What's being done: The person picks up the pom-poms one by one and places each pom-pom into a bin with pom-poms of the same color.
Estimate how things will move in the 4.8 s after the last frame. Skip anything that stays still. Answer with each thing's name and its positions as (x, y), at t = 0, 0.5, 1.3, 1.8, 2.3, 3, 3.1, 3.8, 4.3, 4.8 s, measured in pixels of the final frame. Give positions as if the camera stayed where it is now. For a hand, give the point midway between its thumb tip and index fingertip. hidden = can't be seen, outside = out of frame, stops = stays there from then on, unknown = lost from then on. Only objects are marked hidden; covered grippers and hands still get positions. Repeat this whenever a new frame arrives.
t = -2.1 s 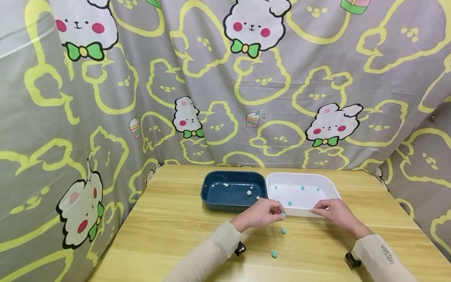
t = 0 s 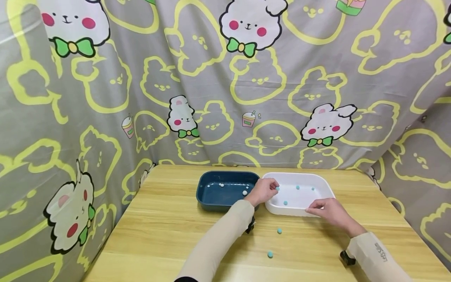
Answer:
light blue pom-pom: (270, 254) (270, 254) (270, 253) (270, 253) (269, 240) (270, 227) (270, 227) (275, 223) stops
left hand: (280, 191) (279, 209) (274, 258) (273, 259) (271, 246) (272, 232) (273, 232) (278, 227) stops

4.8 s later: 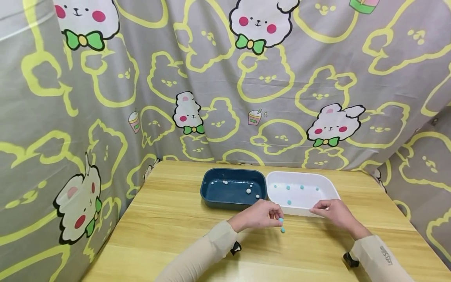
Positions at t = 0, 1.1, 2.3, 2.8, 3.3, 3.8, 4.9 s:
light blue pom-pom: (281, 219) (285, 219) (283, 194) (281, 191) (287, 203) hidden hidden
left hand: (283, 225) (288, 224) (286, 197) (284, 195) (282, 193) (286, 228) (287, 239)

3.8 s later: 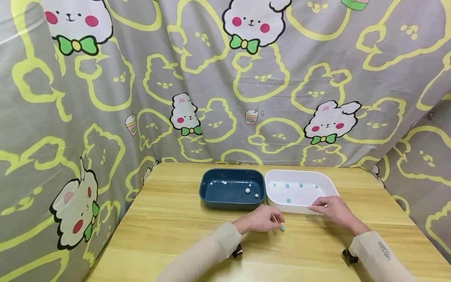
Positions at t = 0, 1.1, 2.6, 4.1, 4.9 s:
light blue pom-pom: (283, 228) (284, 232) (287, 235) (284, 201) (273, 187)
left hand: (284, 227) (286, 238) (290, 240) (288, 205) (276, 190)

